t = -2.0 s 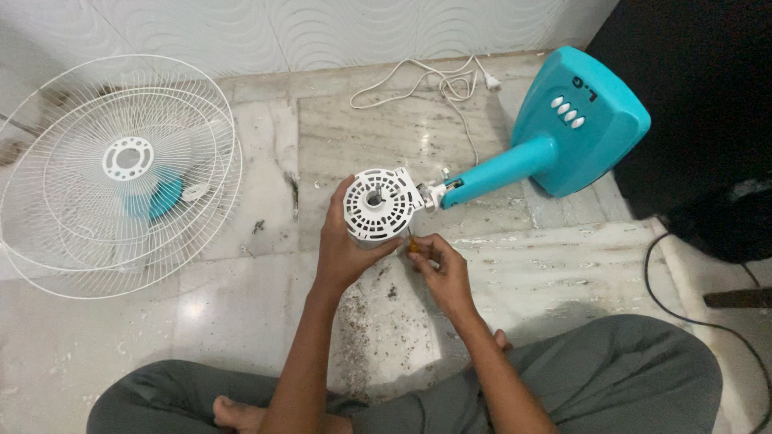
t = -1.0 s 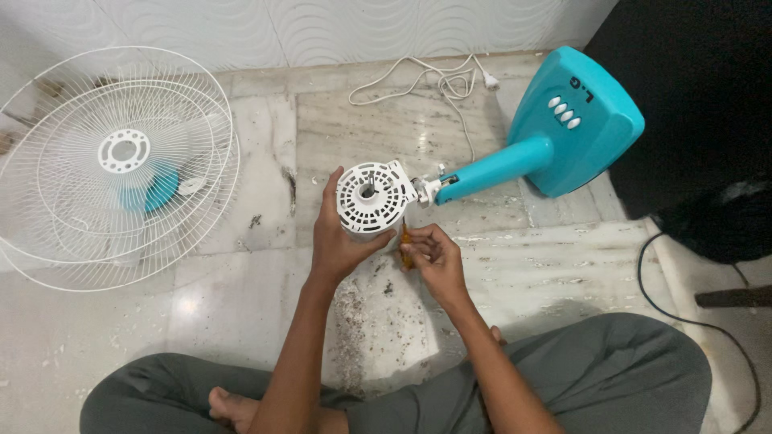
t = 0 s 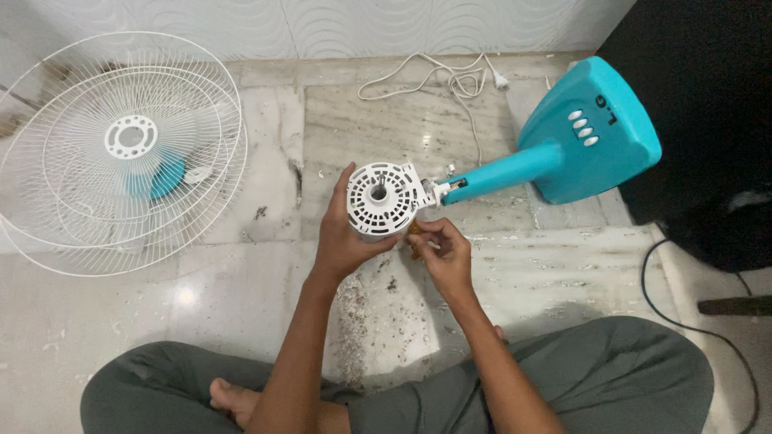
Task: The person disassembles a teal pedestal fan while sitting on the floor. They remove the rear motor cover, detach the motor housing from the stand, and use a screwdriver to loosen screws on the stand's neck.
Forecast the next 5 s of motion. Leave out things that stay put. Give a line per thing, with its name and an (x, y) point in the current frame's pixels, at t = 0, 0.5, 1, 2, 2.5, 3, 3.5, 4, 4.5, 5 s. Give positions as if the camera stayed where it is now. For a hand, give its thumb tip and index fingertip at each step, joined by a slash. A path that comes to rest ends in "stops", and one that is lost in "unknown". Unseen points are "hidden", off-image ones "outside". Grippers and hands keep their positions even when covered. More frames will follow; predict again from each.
teal fan stand with base: (555, 153) (556, 151) (553, 150) (550, 150) (551, 153) (545, 149) (556, 137) stops
white round slotted motor cover: (382, 198) (380, 195) (377, 192) (376, 194) (379, 196) (387, 196) (400, 189) stops
yellow-handled screwdriver: (415, 231) (418, 224) (422, 226) (421, 224) (417, 241) (406, 253) (410, 245) (408, 240) stops
left hand: (400, 236)/(350, 163) (406, 233)/(331, 162) (407, 222)/(356, 178) (407, 224)/(354, 181) (400, 236)/(349, 177) (392, 241)/(353, 179) (406, 239)/(360, 177) stops
right hand: (412, 238)/(416, 228) (415, 233)/(418, 220) (418, 232)/(421, 221) (422, 239)/(424, 235) (407, 249)/(416, 248) (406, 262)/(405, 248) (409, 256)/(410, 244) (406, 250)/(408, 243) (404, 253)/(403, 263) (406, 248)/(403, 262)

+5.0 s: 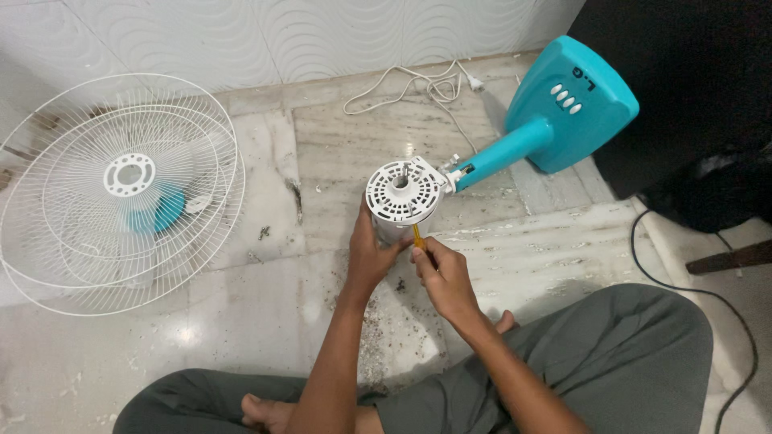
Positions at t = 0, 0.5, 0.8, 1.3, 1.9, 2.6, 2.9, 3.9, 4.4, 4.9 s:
teal fan stand with base: (543, 129) (545, 132) (546, 134) (532, 121) (394, 92) (370, 88) stops
white round slotted motor cover: (403, 190) (405, 196) (410, 201) (422, 218) (416, 230) (416, 211) (420, 212) (425, 212) (429, 210) (431, 207)
white motor housing with motor: (401, 217) (402, 221) (405, 226) (419, 238) (415, 249) (415, 234) stops
yellow-handled screwdriver: (419, 239) (415, 253) (458, 233) (490, 201) (436, 171) (469, 181) (478, 213) (408, 268) stops
left hand: (417, 239)/(370, 187) (418, 243)/(371, 190) (422, 249)/(377, 191) (434, 271)/(386, 198) (432, 273)/(381, 215) (431, 256)/(383, 207) (414, 260)/(375, 224) (389, 244)/(409, 222) (381, 264)/(381, 199) (413, 256)/(392, 204)
right hand: (417, 249)/(414, 263) (414, 262)/(417, 257) (452, 244)/(441, 250) (461, 193)/(476, 196) (413, 179)/(408, 175) (458, 186)/(454, 197) (472, 227)/(469, 216) (408, 274)/(410, 262) stops

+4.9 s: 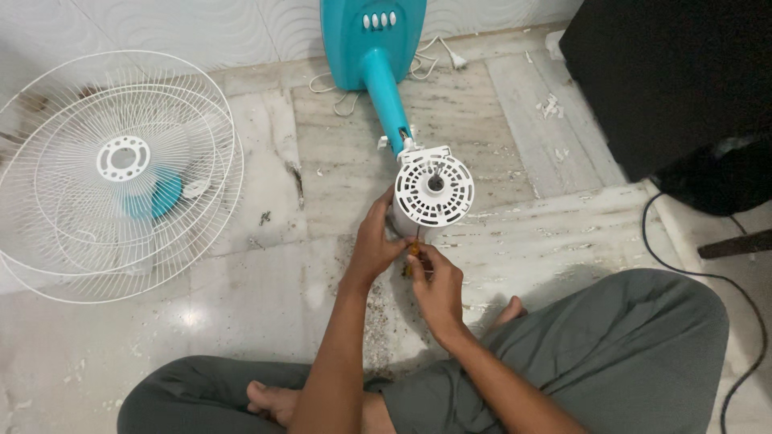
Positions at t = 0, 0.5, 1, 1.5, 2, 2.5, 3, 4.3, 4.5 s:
white round slotted motor cover: (435, 189) (433, 186) (432, 185) (427, 186) (433, 171) (431, 172) (433, 169) (410, 189) (409, 189)
white motor housing with motor: (425, 217) (424, 215) (424, 215) (423, 216) (436, 211) (447, 204) stops
yellow-handled screwdriver: (414, 250) (416, 244) (414, 239) (421, 233) (410, 234) (465, 230) (481, 187) (461, 213) (458, 216)
left hand: (418, 240)/(396, 187) (413, 238)/(395, 187) (413, 237)/(394, 188) (413, 239)/(393, 190) (412, 236)/(392, 193) (391, 220)/(380, 177) (401, 196)/(392, 175) (402, 204)/(393, 190) (401, 205)/(393, 192)
right hand: (412, 258)/(415, 244) (416, 254)/(419, 234) (415, 247)/(419, 229) (420, 246)/(423, 227) (411, 238)/(407, 225) (465, 237)/(453, 241) (456, 185)/(466, 160) (428, 214)/(435, 194) (426, 216)/(435, 191)

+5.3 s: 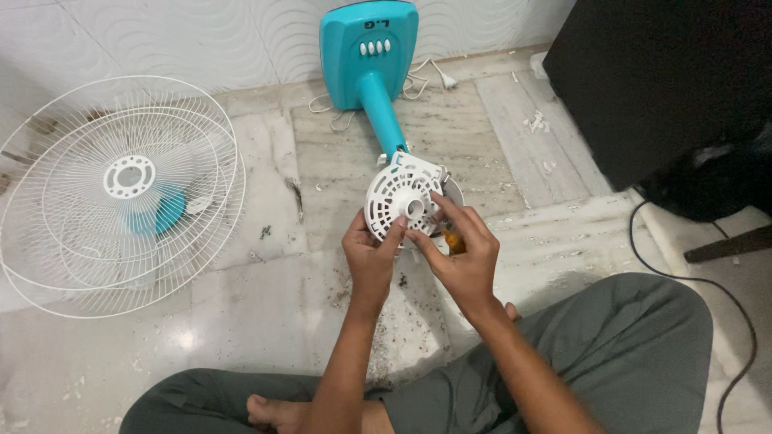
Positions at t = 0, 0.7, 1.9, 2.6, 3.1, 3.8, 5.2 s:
white round slotted motor cover: (404, 201) (502, 155) (566, 176) (570, 176) (573, 165) (527, 186) (572, 181)
white motor housing with motor: (442, 203) (453, 204) (477, 185) (478, 184) (474, 184) (475, 185) (460, 202)
yellow-handled screwdriver: (454, 240) (532, 175) (590, 156) (539, 179) (568, 165) (531, 179) hidden
left hand: (401, 219)/(395, 207) (410, 224)/(397, 201) (424, 225)/(392, 192) (425, 225)/(394, 192) (424, 225)/(392, 193) (424, 224)/(391, 193) (418, 231)/(391, 194)
right hand: (410, 234)/(433, 195) (507, 170)/(523, 149) (571, 172)/(581, 160) (539, 192)/(543, 181) (567, 177)/(570, 163) (534, 188)/(535, 175) (477, 183)/(469, 174)

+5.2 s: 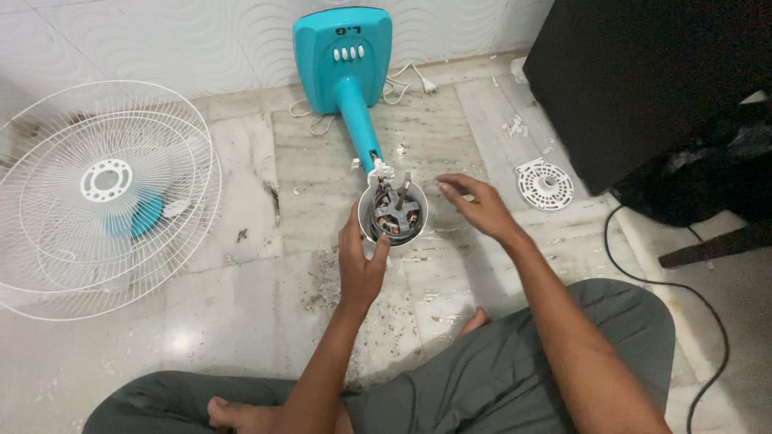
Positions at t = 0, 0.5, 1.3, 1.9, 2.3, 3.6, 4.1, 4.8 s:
teal fan stand with base: (347, 89) (355, 94) (406, 111) (396, 109) (394, 107) (462, 167) (449, 173) (449, 173)
white motor housing with motor: (393, 213) (392, 226) (365, 249) (366, 243) (349, 233) (291, 223) (268, 224) (265, 226)
left hand: (385, 238)/(357, 201) (367, 249)/(358, 202) (324, 225)/(331, 210) (385, 248)/(349, 217) (383, 242)/(376, 230) (283, 214)/(280, 204) (262, 212)/(261, 203) (265, 216)/(263, 208)
right hand: (444, 191)/(439, 181) (424, 198)/(412, 198) (420, 230)/(402, 230) (422, 184)/(398, 188) (390, 187)/(379, 192) (381, 202)/(375, 198) (367, 209)/(364, 209) (388, 196)/(383, 201)

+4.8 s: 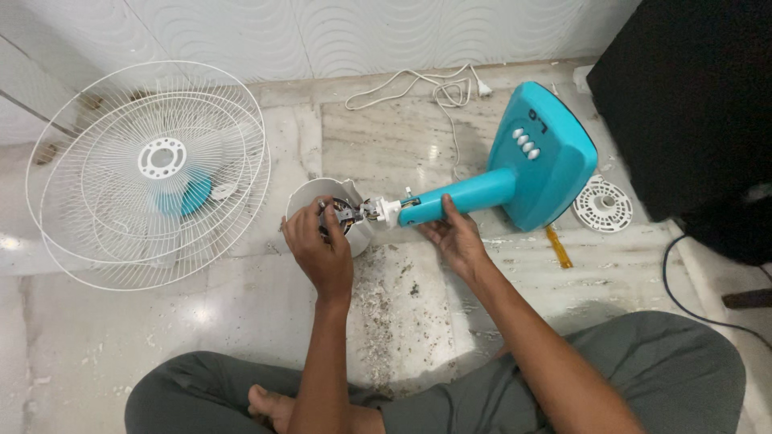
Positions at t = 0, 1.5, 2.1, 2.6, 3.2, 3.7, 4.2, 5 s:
teal fan stand with base: (510, 180) (536, 171) (523, 179) (512, 171) (502, 159) (502, 159) (502, 159) (476, 163)
white motor housing with motor: (328, 218) (337, 211) (338, 206) (342, 180) (331, 110) (327, 111) (324, 117) (324, 117)
left hand: (330, 209)/(327, 200) (347, 206)/(344, 197) (352, 202)/(347, 193) (342, 164)/(343, 159) (323, 87)/(325, 89) (338, 108)/(325, 91) (366, 207)/(345, 183) (371, 221)/(360, 202)
right hand: (446, 198)/(436, 202) (482, 189)/(471, 195) (470, 192)/(464, 202) (459, 185)/(462, 205) (450, 191)/(455, 202) (446, 193)/(450, 203) (458, 178)/(470, 179) (484, 213)/(519, 197)

